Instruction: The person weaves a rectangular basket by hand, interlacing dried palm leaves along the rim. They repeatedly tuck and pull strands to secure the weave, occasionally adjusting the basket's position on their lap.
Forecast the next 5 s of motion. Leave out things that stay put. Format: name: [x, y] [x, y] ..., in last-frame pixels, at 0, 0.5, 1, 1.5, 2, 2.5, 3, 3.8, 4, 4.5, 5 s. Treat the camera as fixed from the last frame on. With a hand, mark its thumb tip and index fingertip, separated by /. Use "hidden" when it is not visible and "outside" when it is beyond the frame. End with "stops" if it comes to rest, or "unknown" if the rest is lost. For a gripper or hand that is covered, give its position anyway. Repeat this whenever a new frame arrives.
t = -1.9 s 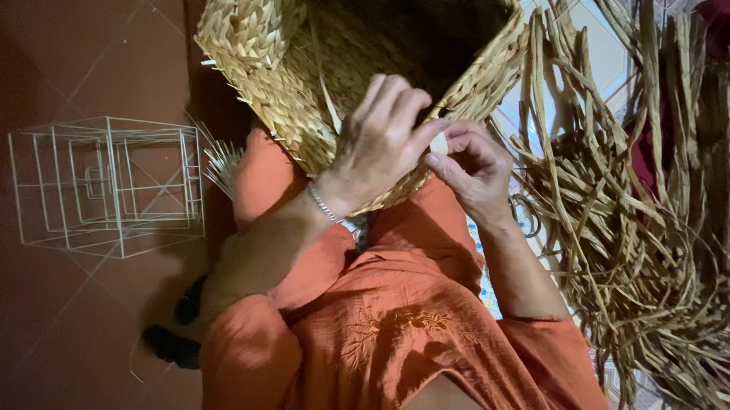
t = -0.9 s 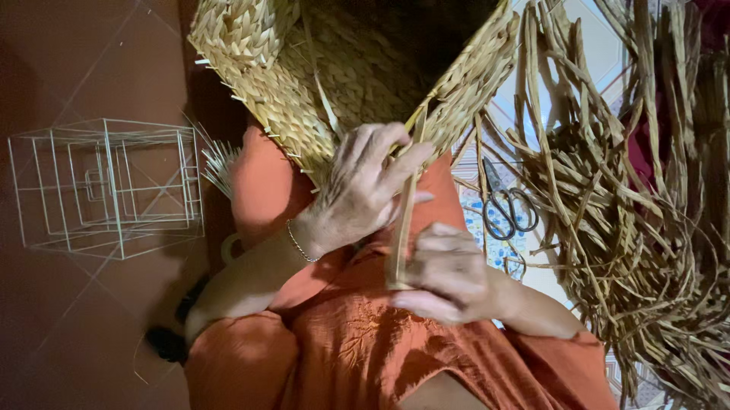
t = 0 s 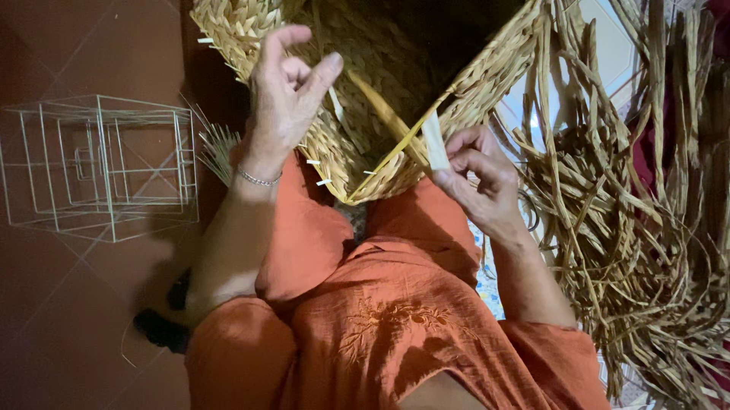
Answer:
woven rectangular basket: [365, 68] [367, 64] [366, 65] [366, 69] [370, 71] [375, 76] [373, 80] [384, 76] [381, 73] [375, 74] [382, 78]
flat dried palm leaf strip: [431, 139] [430, 169] [436, 198] [406, 217] [340, 97] [427, 152] [386, 207] [405, 133] [423, 142] [420, 123] [415, 205]
left hand: [336, 61]/[316, 38] [445, 85]/[441, 87] [445, 95]/[444, 100] [418, 180]/[426, 148] [386, 137]/[379, 139] [384, 166]/[381, 145] [419, 180]/[406, 144] [394, 110]/[366, 61] [418, 143]/[400, 135] [428, 135]/[412, 137] [408, 142]/[404, 122]
right hand: [434, 175]/[442, 174] [421, 218]/[451, 224] [428, 266]/[456, 258] [396, 307]/[403, 286] [415, 139]/[400, 126] [423, 193]/[447, 190] [362, 268]/[389, 261] [418, 146]/[414, 145] [422, 144]/[436, 141] [413, 166]/[433, 175] [406, 243]/[439, 252]

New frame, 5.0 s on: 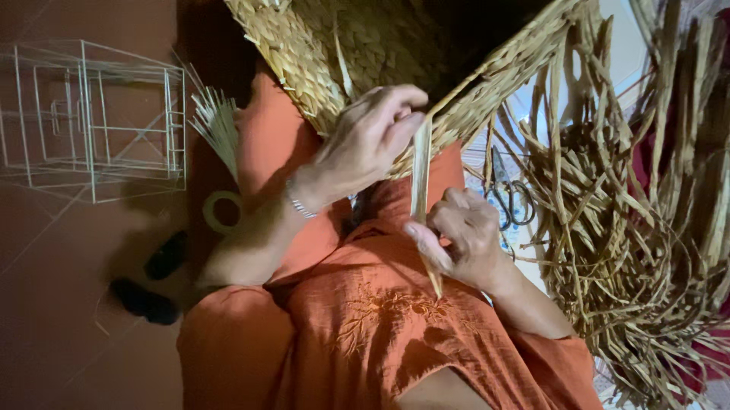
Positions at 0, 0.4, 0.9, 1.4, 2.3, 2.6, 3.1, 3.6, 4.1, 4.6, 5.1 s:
woven rectangular basket: [399, 51] [395, 54] [398, 51] [400, 50] [405, 56] [401, 61] [408, 68] [408, 72] [408, 70] stops
flat dried palm leaf strip: [420, 188] [342, 164] [434, 59] [434, 128] [423, 168] [383, 214] [370, 90] [376, 83] [397, 106] [402, 112] [403, 109]
left hand: [419, 122]/[418, 100] [389, 118]/[396, 104] [412, 105]/[424, 52] [429, 98]/[415, 92] [422, 135]/[416, 123] [410, 171]/[418, 149] [335, 46]/[278, 6] [350, 69]/[354, 69] [394, 122]/[394, 101] [415, 131]/[412, 104] [412, 134]/[415, 103]
right hand: [408, 226]/[440, 238] [384, 219]/[396, 220] [428, 126]/[418, 95] [434, 130]/[450, 129] [417, 184]/[435, 203] [400, 210]/[419, 215] [413, 147]/[439, 128] [416, 146]/[443, 132] [414, 142]/[446, 134] [410, 144]/[427, 134] [413, 144]/[420, 145]

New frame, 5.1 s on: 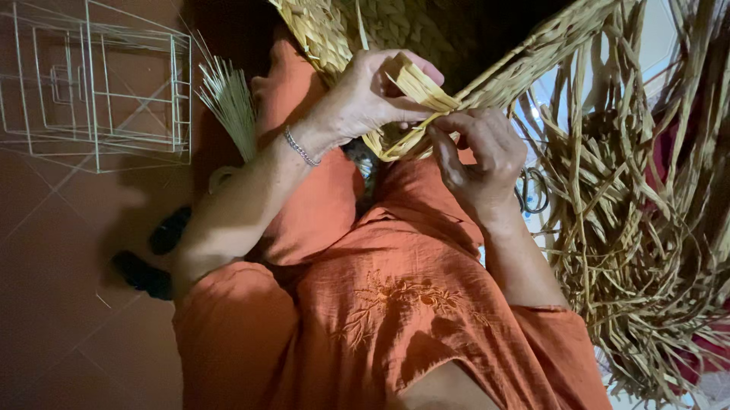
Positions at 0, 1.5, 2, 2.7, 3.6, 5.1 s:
woven rectangular basket: [433, 40] [427, 35] outside outside outside outside
flat dried palm leaf strip: [422, 89] [438, 137] [438, 137] [466, 40] stops
left hand: [433, 114]/[439, 81] [326, 81]/[325, 59] [392, 22]/[390, 15] [457, 51]/[461, 41] [455, 51]/[453, 47] [456, 36]/[448, 45]
right hand: [435, 125]/[443, 125] [493, 94]/[522, 56] outside [470, 46]/[503, 14] [474, 43]/[507, 21] [465, 58]/[499, 28]

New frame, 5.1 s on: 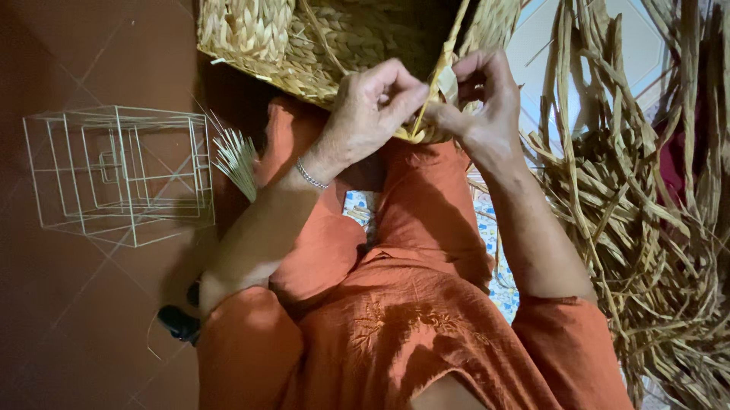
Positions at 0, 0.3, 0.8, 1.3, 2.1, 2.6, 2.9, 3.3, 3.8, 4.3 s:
flat dried palm leaf strip: [447, 82] [451, 86] [451, 87] [444, 101] [371, 107] [380, 53] [384, 51] [409, 69] [405, 85] [407, 85]
left hand: [421, 89]/[416, 97] [412, 96]/[417, 93] [418, 94]/[420, 88] [433, 89]/[426, 71] [410, 86]/[412, 63] [347, 23]/outside [339, 49]/[336, 33] [409, 79]/[415, 57] [412, 104]/[403, 80] [417, 102]/[410, 79]
right hand: [434, 106]/[461, 75] [446, 102]/[460, 95] [428, 101]/[456, 90] [448, 124]/[461, 136] [467, 110]/[463, 114] [439, 87]/[461, 55] [439, 94]/[462, 61] [437, 95]/[467, 67] [434, 106]/[457, 88] [439, 99]/[457, 87]

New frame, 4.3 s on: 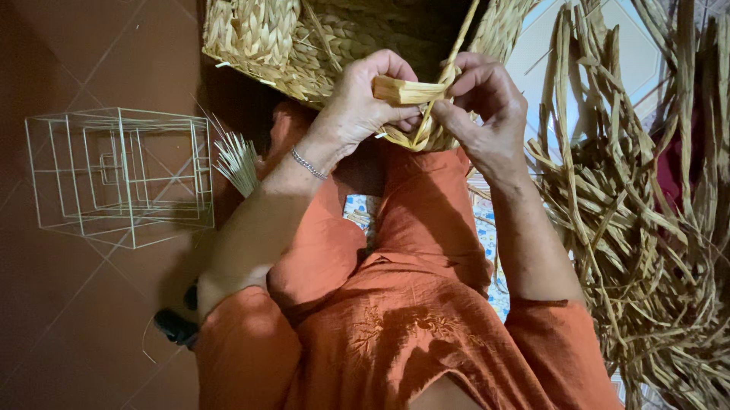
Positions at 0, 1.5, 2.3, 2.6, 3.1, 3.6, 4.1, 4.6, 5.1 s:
flat dried palm leaf strip: [408, 91] [461, 140] [442, 136] [449, 135] [379, 86] [391, 90] [412, 105] stops
left hand: [418, 108]/[412, 85] [432, 119]/[427, 94] [432, 118]/[416, 125] [432, 120]/[419, 100] [389, 89]/[387, 80] [353, 78]/[350, 54] [411, 117]/[418, 95] [417, 122]/[421, 107] [418, 119]/[430, 92]
right hand: [439, 105]/[458, 94] [495, 181]/[497, 181] [444, 156]/[461, 165] [460, 162]/[469, 169] [444, 106]/[463, 68] [436, 122]/[472, 70] [430, 118]/[461, 111] [433, 120]/[447, 116] [431, 125]/[444, 114]

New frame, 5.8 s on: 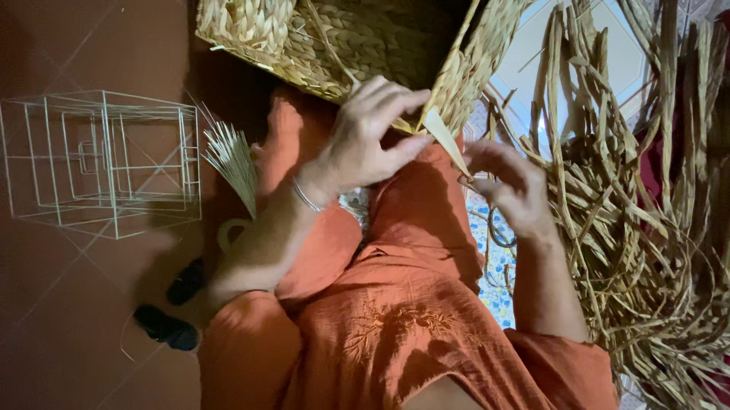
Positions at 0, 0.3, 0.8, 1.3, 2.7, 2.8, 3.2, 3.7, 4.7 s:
flat dried palm leaf strip: [447, 141] [438, 131] [445, 139] [387, 104] [428, 109] [431, 108] [422, 110] [442, 131] [445, 144]
left hand: [426, 131]/[425, 96] [425, 132]/[426, 89] [432, 153]/[433, 103] [384, 96]/[374, 71] [418, 114]/[425, 98] [422, 109]/[426, 91] [413, 116]/[430, 83] [414, 124]/[424, 98] [426, 139]/[417, 126]
right hand: [488, 185]/[474, 155] [444, 152]/[444, 167] [448, 159]/[463, 173] [433, 116]/[448, 106] [444, 115]/[458, 107] [444, 118]/[454, 109] [433, 130]/[443, 116] [469, 150]/[464, 149] [444, 156]/[447, 183]

